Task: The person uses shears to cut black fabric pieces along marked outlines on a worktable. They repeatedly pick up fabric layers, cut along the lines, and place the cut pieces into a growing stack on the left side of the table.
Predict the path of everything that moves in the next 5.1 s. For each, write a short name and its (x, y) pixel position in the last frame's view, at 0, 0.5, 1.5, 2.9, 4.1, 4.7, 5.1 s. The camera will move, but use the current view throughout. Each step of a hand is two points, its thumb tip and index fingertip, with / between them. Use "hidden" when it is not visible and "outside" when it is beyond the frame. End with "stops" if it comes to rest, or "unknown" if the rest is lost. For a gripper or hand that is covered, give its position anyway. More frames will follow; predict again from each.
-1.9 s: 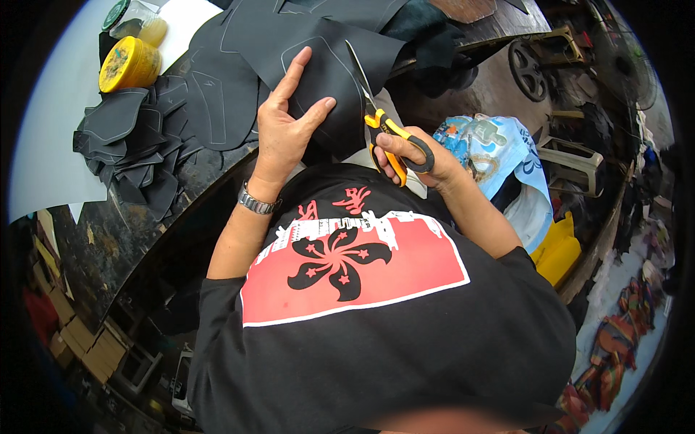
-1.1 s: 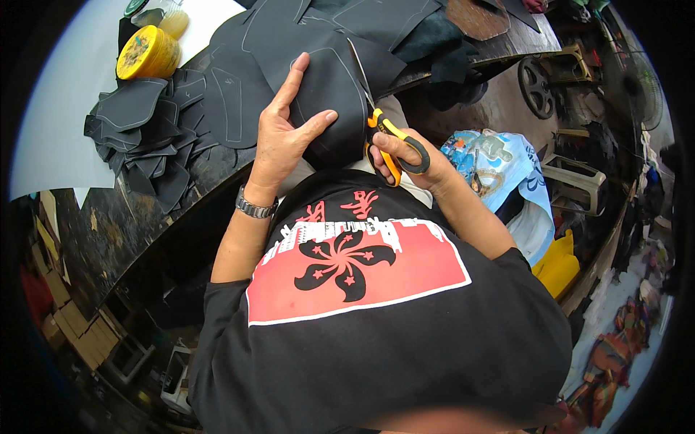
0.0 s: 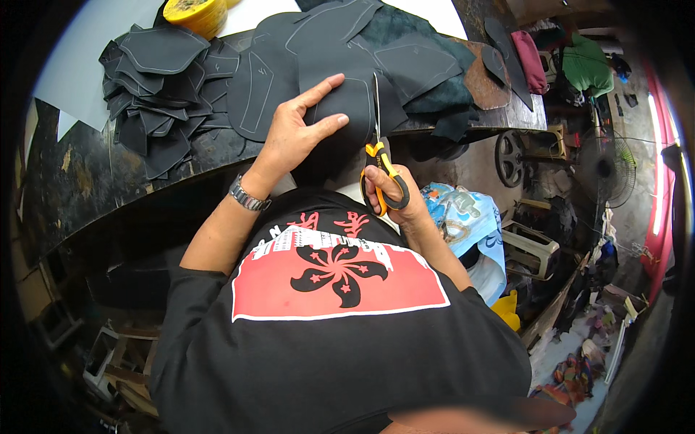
yellow and black shears: (378, 148) (380, 144) (391, 158) (352, 114) (335, 119) (337, 123) (342, 121)
black fabric piece with one outline: (342, 109) (342, 108) (330, 117) (333, 30) (296, 59) (299, 67) (301, 76)
left hand: (343, 125)/(339, 77) (341, 123)/(333, 62) (332, 127)/(351, 58) (307, 52)/(314, 38) (306, 77)/(306, 62) (308, 88)/(312, 76) (313, 95)/(316, 81)
right hand: (367, 165)/(369, 189) (373, 162)/(372, 183) (385, 183)/(388, 196) (332, 139)/(341, 152) (323, 142)/(332, 163) (324, 144)/(333, 167) (325, 143)/(336, 162)

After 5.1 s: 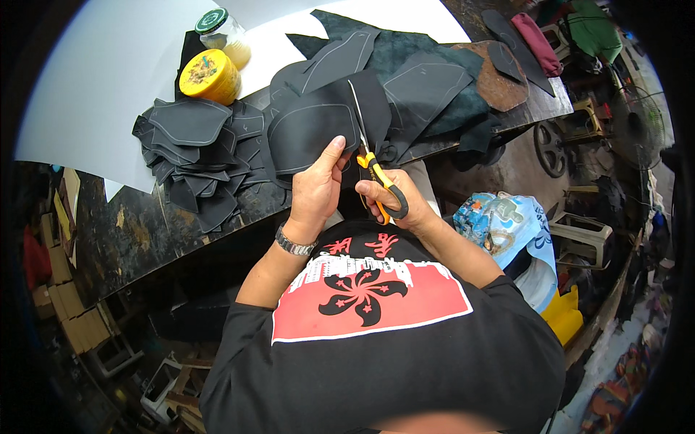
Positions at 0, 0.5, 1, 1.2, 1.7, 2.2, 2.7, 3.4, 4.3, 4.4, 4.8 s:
yellow and black shears: (367, 158) (367, 153) (366, 155) (367, 154) (369, 154) (375, 158) (377, 160) (383, 160) (383, 172) (380, 174) (384, 169)
black fabric piece with one outline: (320, 125) (327, 110) (327, 111) (325, 115) (328, 121) (327, 131) (318, 125) (327, 123) (316, 112) (307, 112) (328, 125)
left hand: (335, 140)/(335, 126) (331, 116)/(323, 102) (342, 127)/(331, 112) (335, 124)/(326, 109) (335, 130)/(328, 118) (341, 146)/(331, 126) (327, 133)/(320, 117) (338, 140)/(327, 114) (314, 118)/(285, 89) (315, 121)/(266, 87) (338, 138)/(320, 94)
right hand: (355, 182)/(369, 197) (352, 178)/(366, 190) (354, 179)/(368, 192) (355, 179)/(368, 191) (359, 175)/(368, 192) (370, 177)/(371, 193) (373, 186)/(378, 194) (381, 189)/(382, 193) (380, 198)/(387, 208) (375, 199)/(385, 210) (380, 196)/(388, 202)

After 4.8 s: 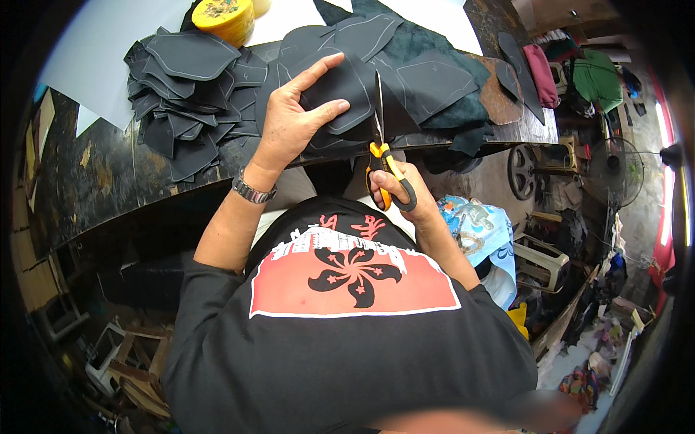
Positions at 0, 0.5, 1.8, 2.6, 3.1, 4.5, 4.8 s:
black fabric piece with one outline: (339, 91) (337, 86) (340, 98) (339, 109) (338, 107) (332, 104) (332, 107)
left hand: (346, 106)/(340, 59) (343, 98)/(331, 46) (350, 116)/(337, 56) (349, 129)/(342, 72) (346, 115)/(334, 60) (341, 112)/(333, 61) (341, 118)/(330, 61)

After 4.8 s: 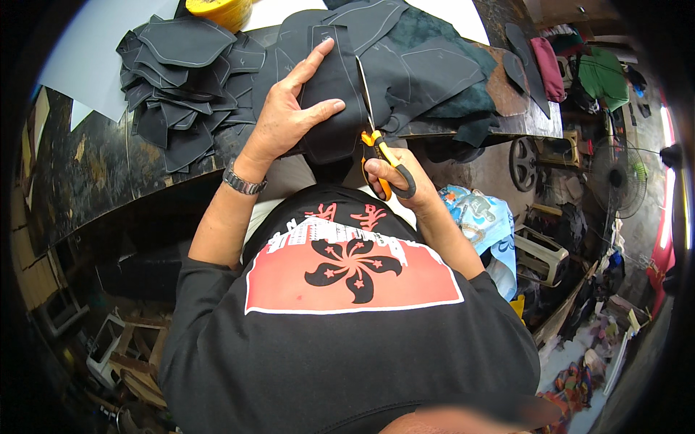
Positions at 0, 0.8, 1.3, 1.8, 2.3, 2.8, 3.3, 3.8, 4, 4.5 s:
yellow and black shears: (372, 137) (369, 137) (368, 129) (364, 133) (370, 139) (373, 136) (376, 120) (455, 84) (447, 78) (439, 77)
black fabric piece with one outline: (332, 93) (331, 99) (336, 100) (335, 102) (337, 113) (334, 111) (330, 110) (163, 14) (168, 12) (168, 12)
left hand: (341, 106)/(331, 46) (337, 99)/(328, 48) (340, 108)/(333, 55) (341, 110)/(330, 58) (344, 116)/(331, 64) unknown
right hand: (365, 162)/(371, 174) (360, 162)/(370, 179) (359, 153)/(365, 169) (349, 153)/(359, 172) (348, 155)/(361, 172) (354, 144)/(359, 164) (363, 139)/(365, 160) (424, 89)/(427, 94) (418, 80)/(425, 90) (411, 82)/(420, 95)

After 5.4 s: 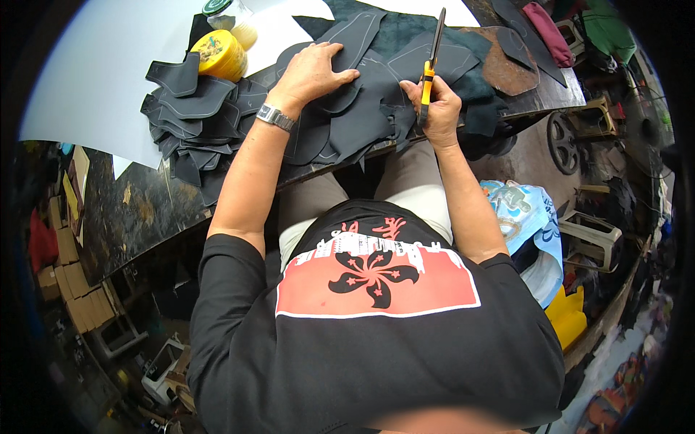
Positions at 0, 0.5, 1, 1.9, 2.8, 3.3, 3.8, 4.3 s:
yellow and black shears: (429, 72) (427, 70) (450, 82) (432, 133) (442, 135) (439, 131) (427, 152) (415, 146)
long black fabric sheet with outlines: (350, 46) (353, 35) (375, 71) (375, 71) (375, 71) (375, 71) (366, 65) (358, 89)
irregular black fabric offcut: (361, 122) (361, 122) (366, 147) (377, 167) hidden hidden hidden hidden
left hand: (353, 69)/(338, 45) (337, 50)/(335, 43) (345, 140)/(340, 100) (351, 169)/(368, 152) (393, 204)/(404, 179) (421, 125)/(419, 92) (389, 75)/(391, 65) (388, 101)/(392, 94)
right hand: (401, 84)/(418, 97) (402, 84)/(413, 91) (431, 93)/(430, 108) (421, 149)/(424, 169) (439, 141)/(432, 168) (434, 153)/(430, 172) (416, 177)/(416, 189) (400, 169)/(399, 176)

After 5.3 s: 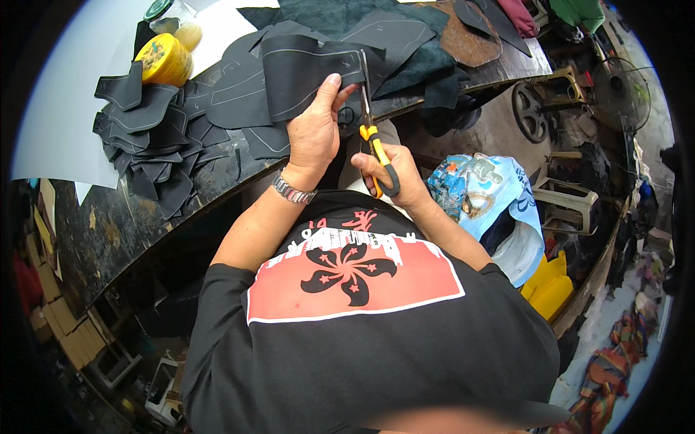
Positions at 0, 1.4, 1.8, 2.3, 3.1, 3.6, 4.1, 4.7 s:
yellow and black shears: (368, 131) (379, 152) (386, 160) (385, 162) (387, 163) (388, 163) (385, 160) (388, 152)
long black fabric sheet with outlines: (302, 71) (299, 56) (303, 61) (302, 64) (303, 68) (304, 67) (311, 71) (317, 76)
left hand: (334, 80)/(336, 72) (336, 97)/(291, 56) (351, 112)/(340, 74) (352, 118)/(338, 73) (356, 121)/(337, 73) (361, 124)/(343, 76) (369, 130)/(348, 80) (358, 121)/(331, 68)
right hand: (353, 157)/(362, 167) (376, 176)/(377, 187) (380, 188)/(384, 192) (376, 190)/(386, 194) (378, 190)/(391, 197) (377, 187)/(390, 200) (375, 184)/(387, 197) (380, 172)/(391, 191)

